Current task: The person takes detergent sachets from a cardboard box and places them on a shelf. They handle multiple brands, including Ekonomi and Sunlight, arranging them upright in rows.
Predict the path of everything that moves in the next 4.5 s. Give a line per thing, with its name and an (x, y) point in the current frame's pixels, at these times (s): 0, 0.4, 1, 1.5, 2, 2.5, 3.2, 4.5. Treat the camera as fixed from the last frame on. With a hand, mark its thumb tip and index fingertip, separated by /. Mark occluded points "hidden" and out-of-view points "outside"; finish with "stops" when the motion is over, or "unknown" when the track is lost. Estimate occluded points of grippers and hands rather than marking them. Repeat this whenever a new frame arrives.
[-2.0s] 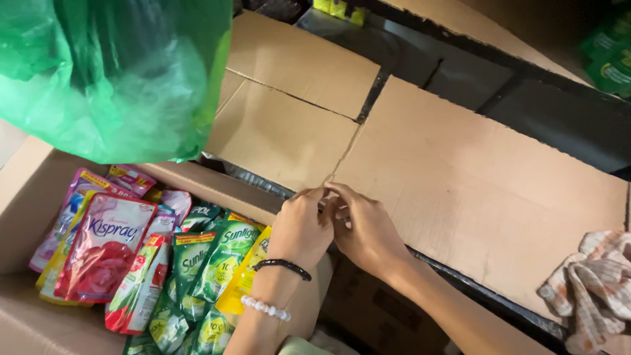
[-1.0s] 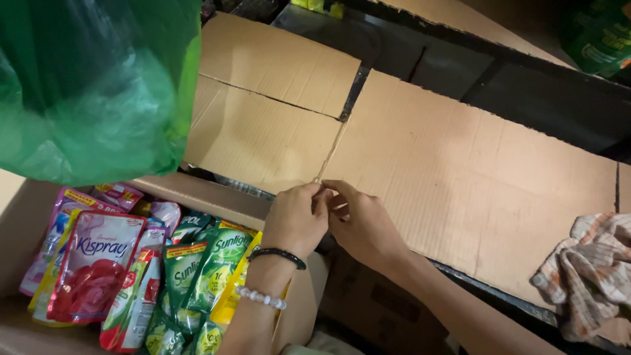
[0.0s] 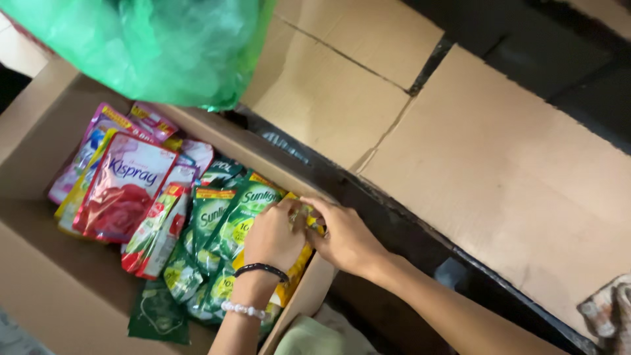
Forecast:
yellow Ekonomi detergent pouch: (286, 251) (286, 251) (281, 254) (254, 238) (333, 240) (410, 248) (545, 246) outside
left hand: (301, 216)/(298, 208) (279, 229)/(261, 214) (285, 226)/(281, 229) (232, 218)/(250, 213) (324, 218)/(323, 225) (420, 245)/(412, 223) (434, 157)/(428, 165) (609, 111)/(595, 120)
right hand: (306, 233)/(303, 199) (288, 241)/(295, 211) (295, 235)/(305, 216) (296, 216)/(305, 195) (358, 193)/(331, 187) (428, 190)/(368, 203) (558, 193)/(488, 184) outside

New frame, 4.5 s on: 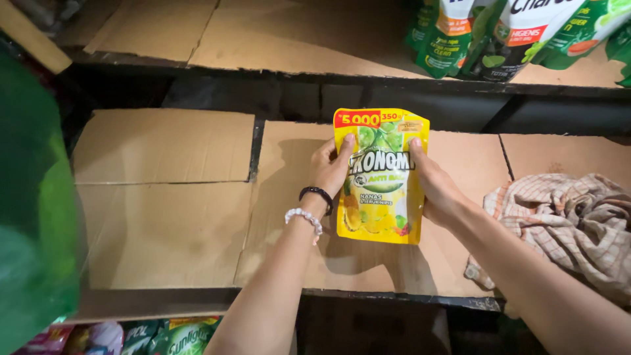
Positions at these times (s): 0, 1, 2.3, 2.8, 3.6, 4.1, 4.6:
yellow Ekonomi detergent pouch: (380, 177) (374, 171) (380, 160) (373, 140) (343, 78) outside outside
left hand: (351, 137)/(356, 141) (342, 130)/(351, 138) (375, 147)/(369, 148) (360, 129)/(368, 130) (293, 62)/(308, 74) outside outside
right hand: (414, 142)/(385, 152) (404, 135)/(382, 147) (403, 108)/(388, 116) (402, 70)/(388, 81) outside/(366, 10) (383, 18)/(379, 33) outside

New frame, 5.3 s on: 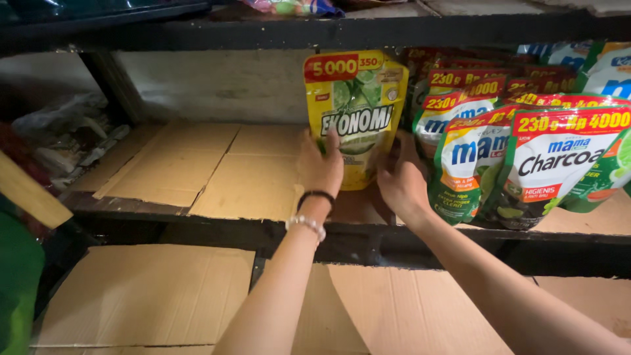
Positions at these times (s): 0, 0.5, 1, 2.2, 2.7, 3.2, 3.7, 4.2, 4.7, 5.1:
yellow Ekonomi detergent pouch: (354, 122) (358, 112) (354, 105) (356, 88) (358, 88) (361, 89) (359, 101) stops
left hand: (334, 129)/(320, 128) (344, 170)/(316, 135) (343, 153)/(320, 132) (351, 124)/(322, 109) (356, 129)/(329, 111) (362, 145)/(354, 146) (354, 170)/(347, 151) (355, 203)/(351, 190) (340, 270)/(332, 214) (333, 287)/(334, 220)
right hand: (380, 155)/(391, 132) (373, 165)/(401, 118) (366, 154)/(375, 135) (362, 123)/(362, 119) (361, 125)/(364, 120) (363, 128)/(368, 121) (356, 148)/(358, 143) (352, 188)/(351, 180) (348, 272)/(349, 222) (336, 286)/(342, 227)

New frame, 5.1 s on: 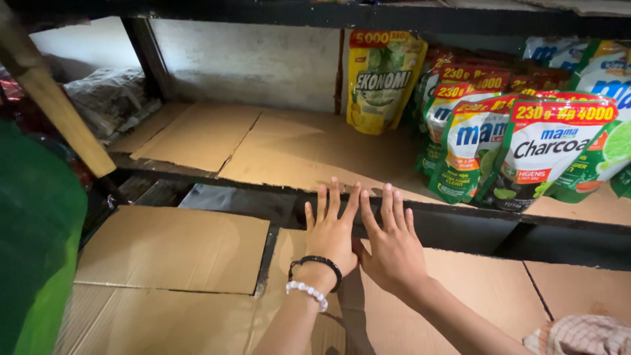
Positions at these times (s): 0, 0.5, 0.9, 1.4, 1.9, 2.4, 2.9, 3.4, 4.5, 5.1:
left hand: (352, 245)/(357, 184) (358, 251)/(358, 187) (357, 256)/(360, 188) (367, 254)/(360, 189) (364, 259)/(361, 191) (365, 301)/(356, 241) outside/(338, 349) outside outside outside
right hand: (355, 244)/(364, 191) (353, 248)/(364, 195) (362, 251)/(366, 196) (365, 253)/(366, 197) (362, 254)/(368, 199) (371, 291)/(364, 252) outside outside outside outside

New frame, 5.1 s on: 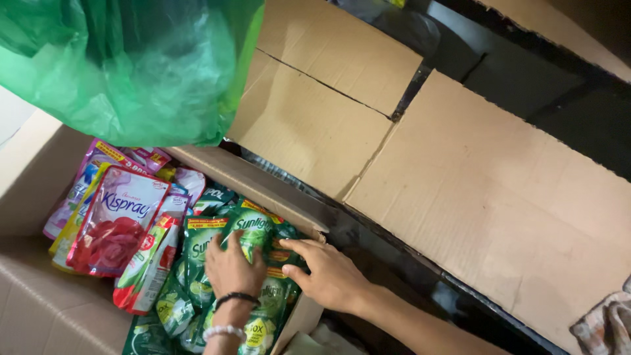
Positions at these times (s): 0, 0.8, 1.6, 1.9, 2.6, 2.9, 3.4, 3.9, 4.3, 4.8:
green Sunlight detergent pouch: (246, 242) (246, 242) (255, 270) (247, 272) (248, 269) (259, 256) (331, 228) (433, 188) (502, 171) (513, 160)
left hand: (256, 249)/(239, 231) (241, 243)/(218, 233) (245, 261)/(236, 270) (227, 266)/(217, 279) (228, 251)/(248, 239) (243, 240)/(260, 224) (319, 207)/(336, 198) (429, 169)/(437, 162) (507, 142)/(499, 151) (518, 131)/(505, 141)
right hand: (286, 271)/(286, 242) (259, 261)/(263, 236) (257, 249)/(274, 231) (254, 240)/(257, 244) (230, 232)/(235, 235) (251, 213)/(250, 219) (343, 175)/(328, 186) (472, 142)/(440, 151) (563, 136)/(514, 137) (574, 132)/(524, 131)

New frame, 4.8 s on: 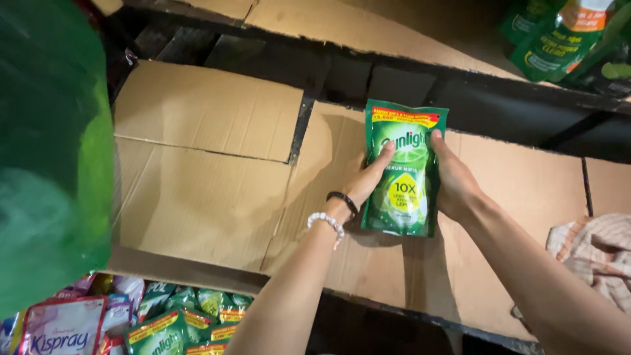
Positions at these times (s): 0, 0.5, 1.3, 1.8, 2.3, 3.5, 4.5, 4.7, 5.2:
green Sunlight detergent pouch: (402, 170) (402, 166) (407, 150) (409, 147) (396, 59) outside outside stops
left hand: (392, 145)/(394, 151) (389, 143)/(393, 150) (389, 133)/(392, 144) (387, 128)/(395, 136) (365, 64)/(380, 68) outside outside outside outside
right hand: (436, 133)/(402, 140) (435, 135)/(407, 141) (436, 124)/(408, 132) (436, 119)/(407, 131) outside/(438, 23) outside outside outside outside

